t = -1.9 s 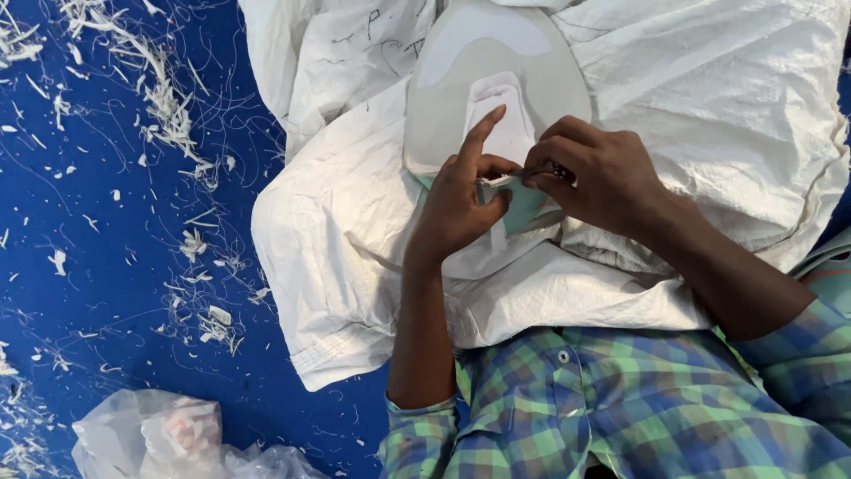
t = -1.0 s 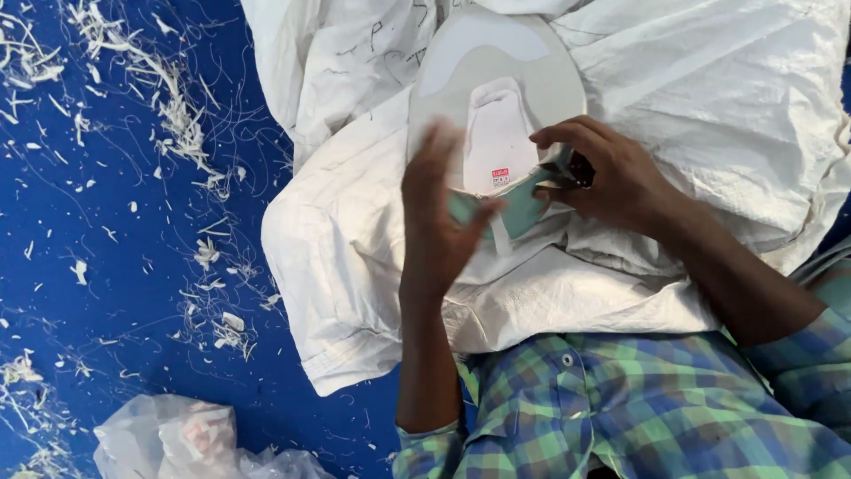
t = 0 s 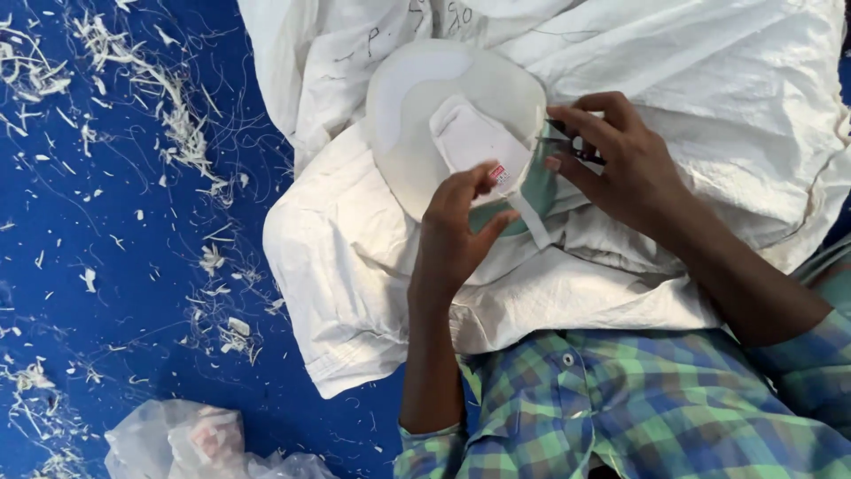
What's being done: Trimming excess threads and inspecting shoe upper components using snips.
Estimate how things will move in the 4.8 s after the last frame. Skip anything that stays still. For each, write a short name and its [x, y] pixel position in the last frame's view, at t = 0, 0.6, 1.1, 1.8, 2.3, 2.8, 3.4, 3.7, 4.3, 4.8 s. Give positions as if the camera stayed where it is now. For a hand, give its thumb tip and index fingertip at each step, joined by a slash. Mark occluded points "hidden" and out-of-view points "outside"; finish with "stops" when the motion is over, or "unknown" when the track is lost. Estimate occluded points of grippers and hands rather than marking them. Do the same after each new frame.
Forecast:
black thread snips: [574, 141] [533, 186] [560, 183] [623, 117] [572, 188] [610, 215] [595, 186] [588, 172] [574, 145] [655, 93]
white and mint shoe upper: [465, 140] [465, 133] [463, 131] [458, 132] [425, 133] [439, 156] [464, 253] [472, 244] [419, 161] [503, 112]
left hand: [513, 211]/[493, 166] [497, 180]/[493, 180] [467, 170]/[473, 171] [517, 199]/[511, 175] [486, 251]/[445, 197] [373, 211]/[372, 179] [369, 179]/[371, 173] [194, 218]/[140, 216] [315, 188]/[321, 171] [279, 226]/[213, 206]
right hand: [552, 167]/[556, 114] [522, 201]/[532, 173] [528, 196]/[538, 176] [576, 131]/[589, 107] [520, 219]/[513, 143] [556, 226]/[559, 195] [507, 202]/[501, 146] [523, 189]/[517, 137] [537, 161]/[523, 129] [630, 99]/[617, 68]

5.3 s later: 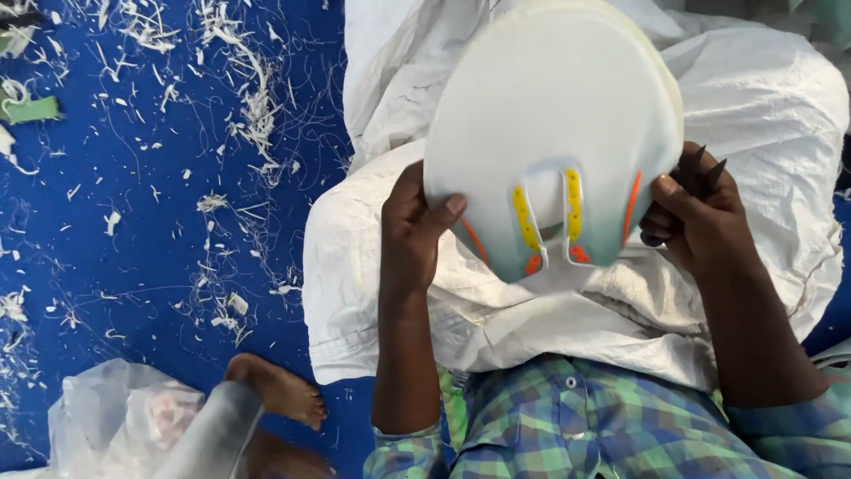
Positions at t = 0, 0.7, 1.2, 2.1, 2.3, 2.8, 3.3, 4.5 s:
white and mint shoe upper: [553, 146] [556, 147] [515, 156] outside hidden hidden hidden hidden
white and mint shoe upper: hidden hidden hidden hidden hidden hidden [839, 92] [539, 139]
left hand: [457, 199]/[449, 158] [431, 210]/[421, 163] [408, 220]/[457, 183] [422, 176]/[443, 143] [429, 179]/[449, 145] [454, 179]/[471, 153] [494, 204]/[513, 148] [514, 228]/[506, 203]
right hand: [660, 184]/[659, 159] [632, 192]/[636, 153] [582, 206]/[587, 170] outside/[841, 201] outside outside outside [632, 205]/[634, 175]

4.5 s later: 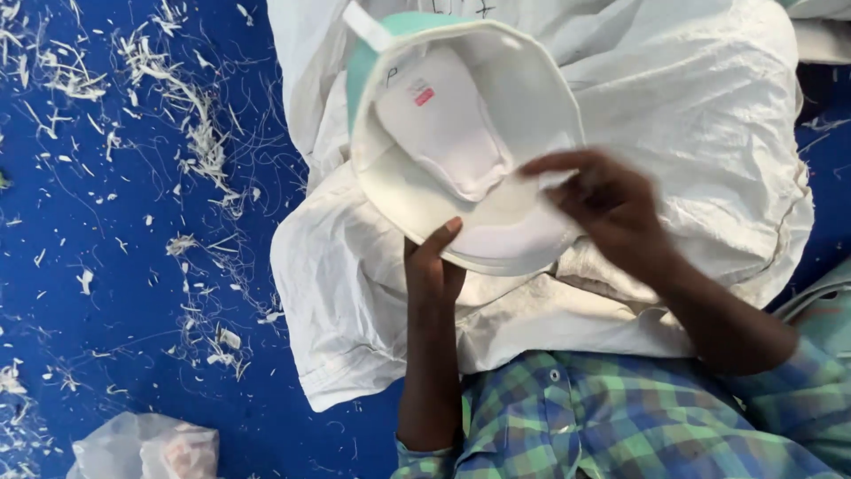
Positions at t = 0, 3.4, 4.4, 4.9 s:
left hand: [461, 232]/[450, 208] [449, 210]/[446, 181] [476, 215]/[465, 177] [339, 247]/[331, 159]
right hand: [550, 194]/[544, 166] [798, 6]/outside unknown

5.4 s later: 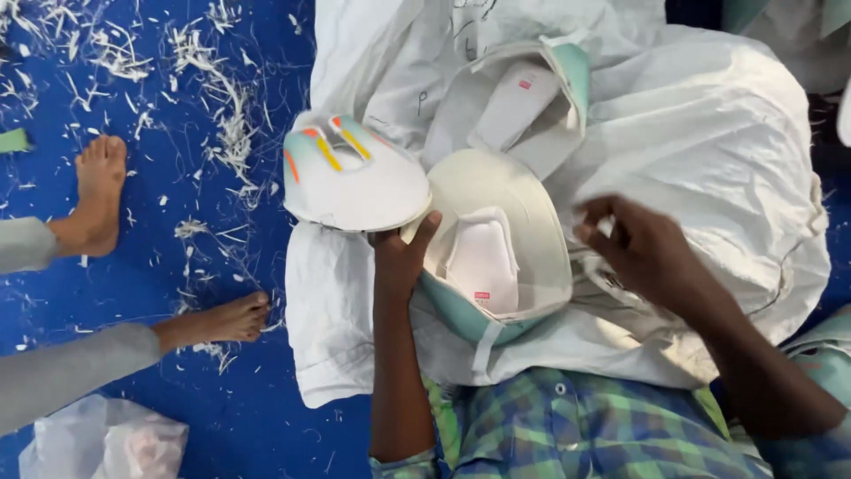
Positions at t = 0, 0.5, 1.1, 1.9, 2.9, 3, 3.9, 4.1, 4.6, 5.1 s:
black thread snips: hidden [491, 255] hidden hidden hidden [524, 220] [537, 195] [540, 189] hidden hidden
white and mint shoe upper: [354, 176] [337, 106] [438, 79] [380, 111] [338, 123] [377, 121] stops
white and mint shoe upper: [495, 253] [495, 253] [495, 253] [495, 253] [495, 253] [495, 253] [473, 275] [451, 273] [441, 281] [428, 278]
white and mint shoe upper: [516, 104] [516, 104] [516, 104] [516, 104] [516, 104] [516, 104] [525, 110] [508, 125] stops
left hand: [434, 216]/[413, 198] [367, 179]/[359, 163] [391, 191]/[384, 170] [370, 197]/[374, 177] [331, 189]/[320, 168] [359, 179]/[349, 162] [500, 313]/[479, 283] [425, 283]/[409, 267] [395, 297]/[386, 283] [376, 306]/[367, 294]
right hand: [580, 238]/[579, 218] [472, 268]/[459, 246] [452, 204]/[450, 179] [435, 208]/[434, 184] [512, 218]/[516, 176] [514, 232]/[518, 181] [511, 171]/[505, 148] [522, 198]/[519, 184] [510, 180]/[504, 175] [469, 236]/[464, 228]

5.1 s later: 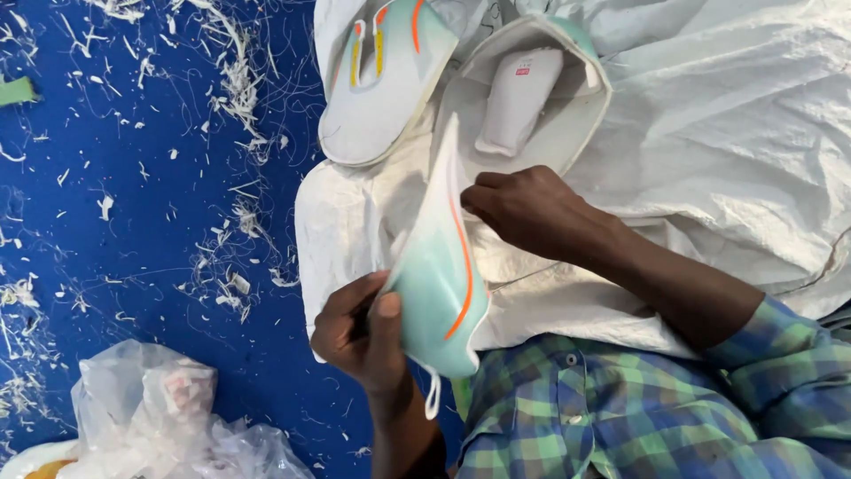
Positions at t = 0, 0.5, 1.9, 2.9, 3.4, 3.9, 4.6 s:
black thread snips: hidden hidden [552, 182] [565, 187] [556, 184] [522, 191] [588, 162]
white and mint shoe upper: [436, 259] [515, 237] [520, 148] [517, 149] stops
left hand: [379, 299]/[369, 282] [401, 211]/[381, 189] [525, 187]/[525, 183] [529, 184]/[528, 184] [503, 206]/[497, 214] [502, 213]/[495, 212] [410, 213]/[404, 218]
right hand: [482, 214]/[477, 204] [657, 140]/[619, 122] [558, 199]/[542, 177] [563, 201]/[564, 173] [552, 198]/[556, 182] [526, 207]/[523, 185] [570, 179]/[580, 153]

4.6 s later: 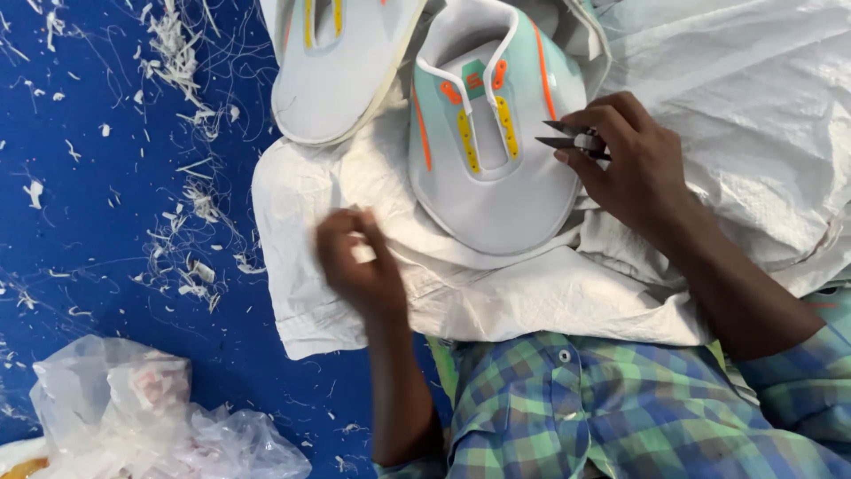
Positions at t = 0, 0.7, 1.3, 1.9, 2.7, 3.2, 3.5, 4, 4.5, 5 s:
black thread snips: [574, 140] [544, 122] [518, 117] [620, 104] [624, 135] [601, 134] [571, 148] [568, 148] [518, 158] [505, 163]
white and mint shoe upper: [492, 130] [500, 136] [507, 135] [494, 130] [527, 114] [474, 136] [472, 133] [468, 134] [474, 134] [478, 136]
left hand: [380, 211]/[373, 216] [505, 131]/[484, 108] [501, 123]/[499, 119] [426, 172]/[389, 158] [529, 264]/[437, 161] [465, 214]/[405, 174] [493, 175]/[470, 138] [507, 174]/[511, 158] [485, 140]/[483, 140] [480, 139]/[480, 140]
right hand: [555, 159]/[566, 130] [543, 141]/[546, 111] [526, 126]/[527, 109] [579, 123]/[612, 69] [558, 168]/[551, 127] [578, 144]/[587, 103] [548, 165]/[553, 120] [548, 164]/[549, 126] [522, 178]/[520, 147] [510, 177]/[512, 158]

